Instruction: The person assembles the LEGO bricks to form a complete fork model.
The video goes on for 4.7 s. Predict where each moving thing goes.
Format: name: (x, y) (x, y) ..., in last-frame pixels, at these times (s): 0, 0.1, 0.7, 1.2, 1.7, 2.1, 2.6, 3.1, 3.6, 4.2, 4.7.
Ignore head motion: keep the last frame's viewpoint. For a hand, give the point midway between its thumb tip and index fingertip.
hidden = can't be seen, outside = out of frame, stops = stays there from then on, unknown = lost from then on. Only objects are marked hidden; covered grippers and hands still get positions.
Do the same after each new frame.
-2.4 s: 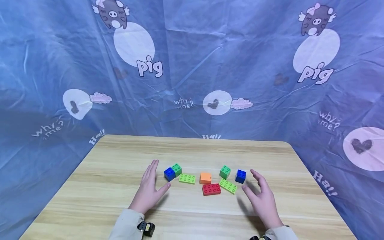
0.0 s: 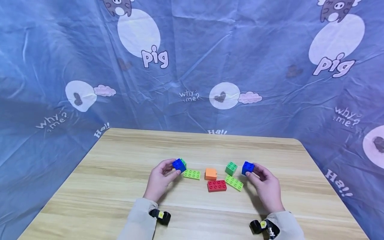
blue square brick: (179, 165) (180, 165) (187, 166) (192, 167) (202, 175) (207, 182) (206, 184) (206, 185) (206, 184) (196, 176) (180, 165)
blue square brick: (248, 169) (246, 168) (230, 173) (217, 180) (211, 186) (209, 192) (208, 193) (210, 192) (208, 192) (198, 185) (183, 174)
left hand: (181, 167) (183, 166) (189, 164) (195, 166) (206, 174) (210, 182) (212, 188) (212, 189) (212, 188) (202, 178) (185, 167)
right hand: (255, 169) (254, 169) (236, 174) (222, 182) (215, 188) (213, 191) (212, 193) (212, 194) (212, 193) (215, 189) (220, 186)

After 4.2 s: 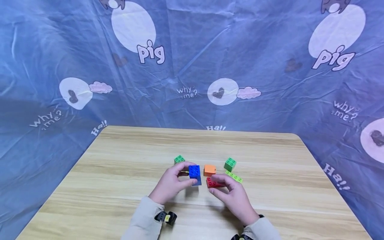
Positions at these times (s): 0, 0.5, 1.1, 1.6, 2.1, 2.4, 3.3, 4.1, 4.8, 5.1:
blue square brick: (194, 173) (178, 162) (157, 155) (152, 158) (151, 160) (152, 160) (153, 156) stops
blue square brick: (197, 182) (181, 171) (161, 164) (156, 166) (155, 168) (156, 169) (155, 164) stops
left hand: (200, 174) (183, 164) (161, 156) (156, 158) (155, 160) (156, 161) (158, 152) (182, 165) (189, 170) (188, 168)
right hand: (214, 185) (219, 182) (231, 175) (241, 173) (242, 179) stops

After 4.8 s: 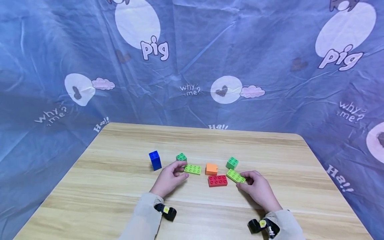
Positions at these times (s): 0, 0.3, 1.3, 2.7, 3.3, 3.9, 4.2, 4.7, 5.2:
lime green flat plate: (193, 169) (192, 169) (191, 170) (185, 185) (186, 186) (185, 186) (190, 191) (195, 197) (196, 200)
lime green flat plate: (236, 176) (235, 176) (235, 177) (237, 192) (222, 197) (214, 200) stops
left hand: (191, 170) (190, 169) (191, 171) (183, 188) (184, 189) (183, 189) (188, 194) (194, 200) (195, 204)
right hand: (244, 182) (244, 181) (244, 181) (244, 197) (229, 203) (221, 205) stops

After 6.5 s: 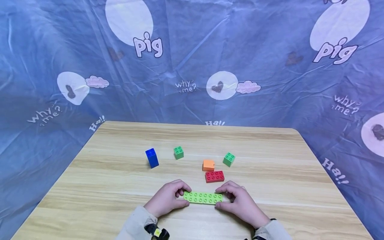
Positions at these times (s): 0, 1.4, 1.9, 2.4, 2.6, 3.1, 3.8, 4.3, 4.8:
green square brick: (229, 159) (229, 159) (229, 158) (230, 159) (230, 159) (230, 170) (232, 185) (233, 193) (224, 192)
right hand: (219, 201) (238, 163) (236, 158) (235, 160) (236, 161) (236, 172) (238, 188) (238, 196) (229, 196)

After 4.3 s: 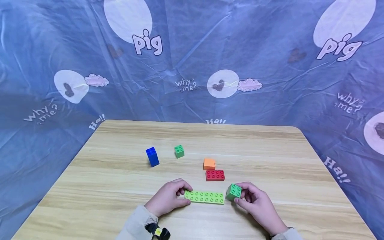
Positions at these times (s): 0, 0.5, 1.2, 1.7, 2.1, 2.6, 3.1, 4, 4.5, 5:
green square brick: (234, 193) (225, 192) (221, 196) stops
right hand: (239, 196) (230, 196) (226, 200) (224, 201) (224, 202) (223, 202) (224, 201) (221, 203) (222, 200) (222, 200)

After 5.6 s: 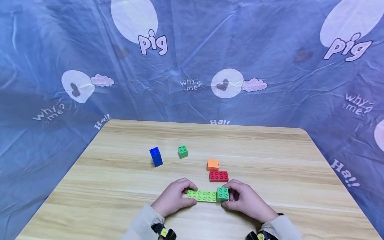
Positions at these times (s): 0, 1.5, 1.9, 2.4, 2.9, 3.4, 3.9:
left hand: (201, 199) (186, 168) (184, 158) (184, 149) (185, 150) stops
right hand: (225, 201) (224, 202) (224, 202) (224, 202) (225, 199) (238, 181) (225, 164)

